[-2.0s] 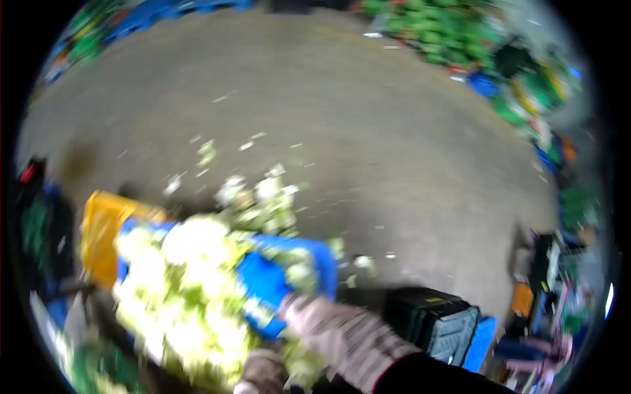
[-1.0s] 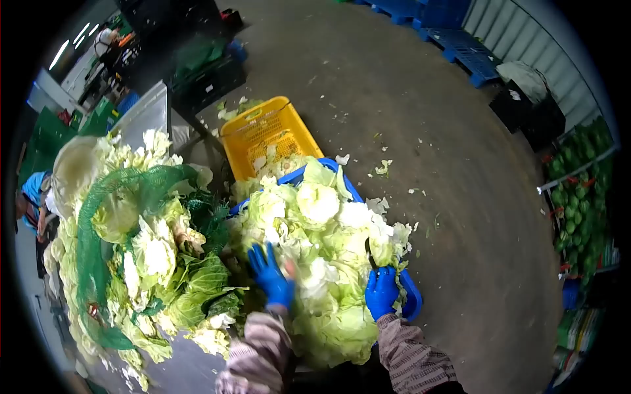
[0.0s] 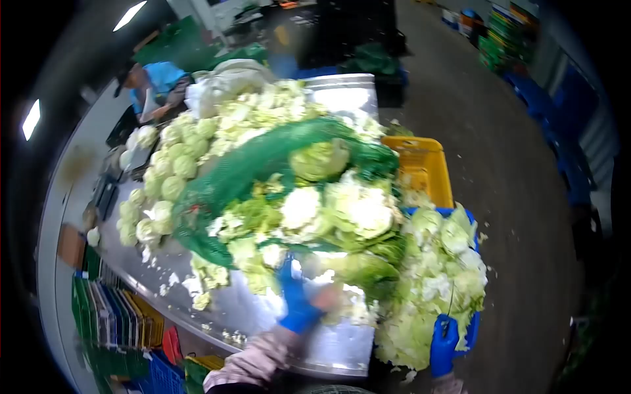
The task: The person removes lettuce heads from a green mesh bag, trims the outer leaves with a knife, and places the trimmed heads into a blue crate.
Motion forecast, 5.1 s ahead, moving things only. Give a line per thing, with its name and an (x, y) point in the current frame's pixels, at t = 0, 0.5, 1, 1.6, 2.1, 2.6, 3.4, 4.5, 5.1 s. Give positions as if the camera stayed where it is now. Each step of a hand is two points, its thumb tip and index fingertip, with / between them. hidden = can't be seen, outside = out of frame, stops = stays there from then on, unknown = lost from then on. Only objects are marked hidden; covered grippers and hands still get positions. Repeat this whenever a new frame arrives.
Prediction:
lettuce head: (318, 160) (318, 160) (320, 148) (331, 166) (312, 286) (317, 313) (315, 279) (317, 298) (317, 301)
knife: (450, 306) (394, 269) (340, 291) (356, 170) (362, 307) (331, 326) hidden (348, 306) (320, 291)
green mesh bag: (251, 167) (251, 167) (270, 172) (292, 145) (284, 180) stops
left hand: (328, 285)/(309, 259) (324, 221)/(308, 203) (315, 170)/(303, 165) (316, 139)/(323, 143) (292, 305)/(294, 255) (305, 331)/(298, 282) (303, 285)/(293, 246) (307, 302)/(299, 267) (310, 307)/(299, 266)
right hand: (436, 325)/(440, 321) (373, 285)/(377, 276) (328, 310)/(332, 300) (341, 174)/(349, 177) (334, 323)/(346, 315) (345, 357)/(350, 340) (342, 311)/(349, 301) (337, 323)/(349, 314) (330, 311)/(350, 289)

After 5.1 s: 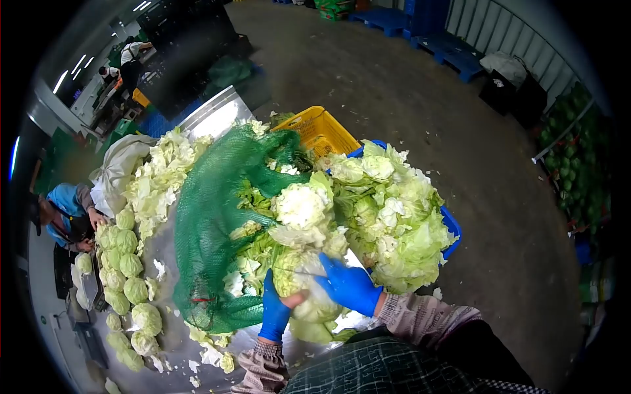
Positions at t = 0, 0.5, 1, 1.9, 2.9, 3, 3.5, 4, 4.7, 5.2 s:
lettuce head: (307, 285) (306, 294) (312, 301) (313, 307) (304, 301) (305, 305) (298, 294) (310, 302) (306, 286) (303, 297)
knife: (301, 273) (315, 279) (330, 285) (281, 243) (293, 240) (296, 244) (312, 265) (331, 288) (286, 236) (312, 292)
left hand: (304, 290)/(272, 269) (307, 310)/(270, 288) (305, 300)/(277, 276) (310, 322)/(266, 298) (297, 324)/(257, 312) (283, 316)/(228, 302) (233, 273)/(213, 266) (300, 298)/(281, 281) (313, 303)/(282, 276) (314, 313)/(272, 283)
right hand: (320, 282)/(321, 254) (314, 251)/(317, 243) (341, 303)/(343, 281) (300, 256)/(309, 256) (308, 249)/(319, 248) (302, 249)/(313, 243) (331, 295)/(338, 276) (334, 302)/(342, 279) (295, 246)/(305, 236) (328, 310)/(335, 286)

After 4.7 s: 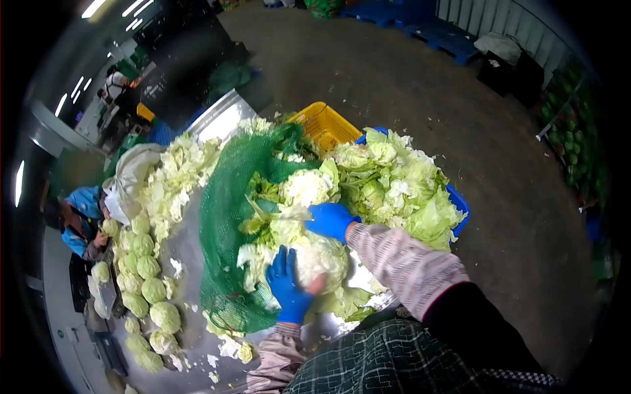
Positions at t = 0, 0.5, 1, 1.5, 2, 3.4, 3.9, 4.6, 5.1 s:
lettuce head: (317, 263) (314, 273) (315, 281) (307, 260) (313, 253) (308, 253) (300, 268) (308, 262) (306, 277)
knife: (295, 218) (322, 267) (329, 238) (303, 194) (317, 254) (321, 226) (311, 207) (292, 225) (292, 214)
left hand: (324, 278)/(293, 253) (326, 287)/(283, 259) (330, 294)/(283, 281) (296, 266)/(277, 255) (323, 274)/(281, 243) (328, 275)/(279, 251) (312, 275)/(277, 264) (323, 270)/(277, 261) (321, 298)/(277, 278)
right hand: (304, 225)/(314, 217) (339, 284)/(345, 261) (331, 253)/(337, 238) (316, 213)/(318, 203) (331, 271)/(340, 243) (329, 243)/(332, 236) (316, 225)/(326, 220) (307, 236)/(318, 228) (292, 236)/(307, 214)

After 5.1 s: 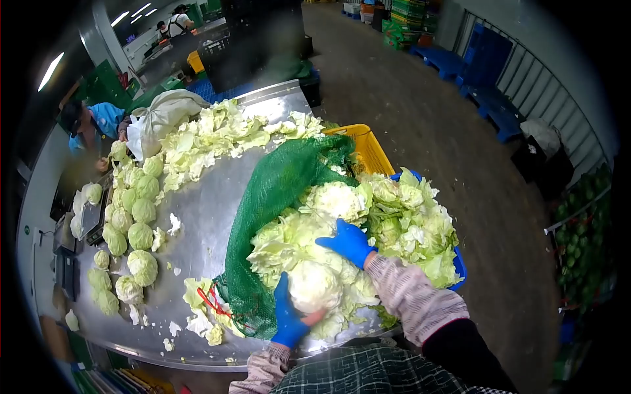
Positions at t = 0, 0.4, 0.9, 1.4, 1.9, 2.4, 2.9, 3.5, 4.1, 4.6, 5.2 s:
lettuce head: (314, 287) (316, 289) (310, 292) (300, 317) (321, 317) (310, 312) (308, 308) (322, 284) (319, 302) (317, 308) (306, 314)
knife: (323, 223) (319, 237) (315, 250) (339, 228) (289, 284) (312, 280) (334, 275) (328, 287) (343, 269) (328, 303) (326, 295)
left hand: (325, 311)/(287, 278) (319, 297)/(291, 270) (317, 292)/(286, 277) (295, 338)/(271, 307) (322, 332)/(287, 300) (305, 318)/(292, 301) (300, 327)/(283, 297) (340, 300)/(294, 267) (324, 312)/(287, 278) (326, 320)/(293, 297) (309, 322)/(280, 302)
right hand: (317, 243)/(335, 227) (320, 261)/(334, 248) (318, 269)/(332, 250) (340, 247)/(353, 235) (305, 304)/(310, 292) (378, 227)/(382, 219) (329, 306)/(332, 283) (354, 297)/(351, 291) (349, 287)/(346, 289) (341, 318)/(347, 295) (334, 306)/(339, 302)

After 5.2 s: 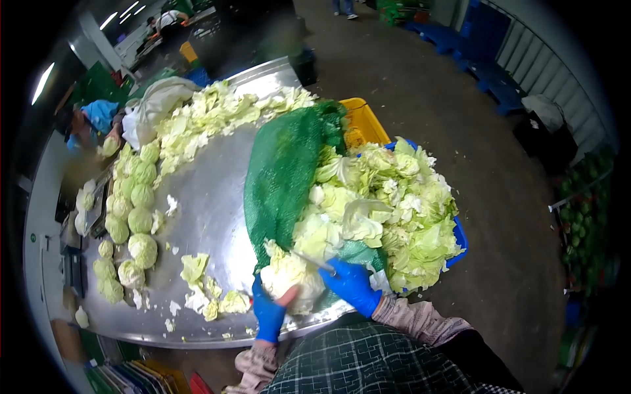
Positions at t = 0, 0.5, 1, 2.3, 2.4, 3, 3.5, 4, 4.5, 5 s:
lettuce head: (295, 282) (297, 290) (304, 288) (307, 293) (309, 296) (327, 297) (312, 296) (308, 288) (293, 284) (280, 281)
knife: (314, 260) (296, 262) (309, 253) (309, 266) (310, 262) (333, 246) (350, 234) (314, 257) (312, 277) (320, 233)
left hand: (297, 290)/(270, 271) (312, 309)/(270, 280) (312, 309)/(274, 278) (318, 314)/(283, 282) (320, 316)/(285, 282) (337, 319)/(303, 282) (320, 319)/(290, 282) (310, 294)/(289, 271) (268, 293)/(278, 274) (247, 303)/(261, 276)
right hand: (321, 272)/(328, 268) (307, 290)/(309, 266) (312, 276)/(319, 264) (310, 283)/(328, 276) (314, 284)/(329, 277) (319, 294)/(322, 271) (360, 253)/(362, 253) (315, 278)/(323, 272) (322, 288)/(315, 266) (327, 242)/(325, 225)

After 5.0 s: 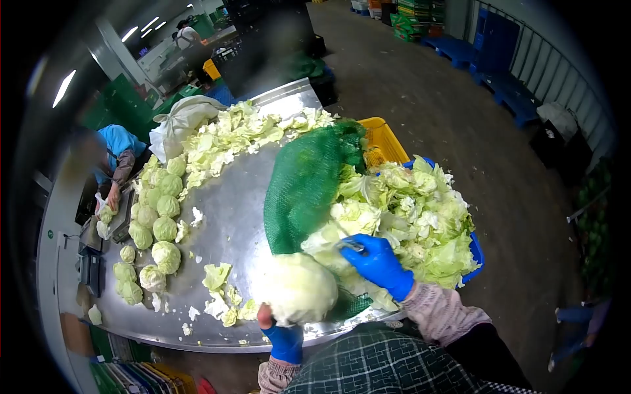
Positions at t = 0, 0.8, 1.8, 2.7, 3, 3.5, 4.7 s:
lettuce head: (299, 289) (292, 292) (285, 289) (290, 289) (286, 290) (291, 300) (296, 274)
knife: (337, 245) (334, 281) hidden (298, 283) (333, 257) (292, 308) (325, 256)
left hand: (266, 307)/(280, 284) (246, 317)/(260, 294) (253, 310)/(266, 286) (267, 315)/(271, 291) (255, 313)/(265, 294) (265, 317)/(276, 294) (283, 303)/(302, 289)
right hand: (343, 253)/(342, 238) (330, 296)/(324, 265) (335, 301)/(337, 255) (318, 300)/(317, 263) (337, 269)/(329, 245) (326, 300)/(307, 268) (325, 287)/(324, 276)

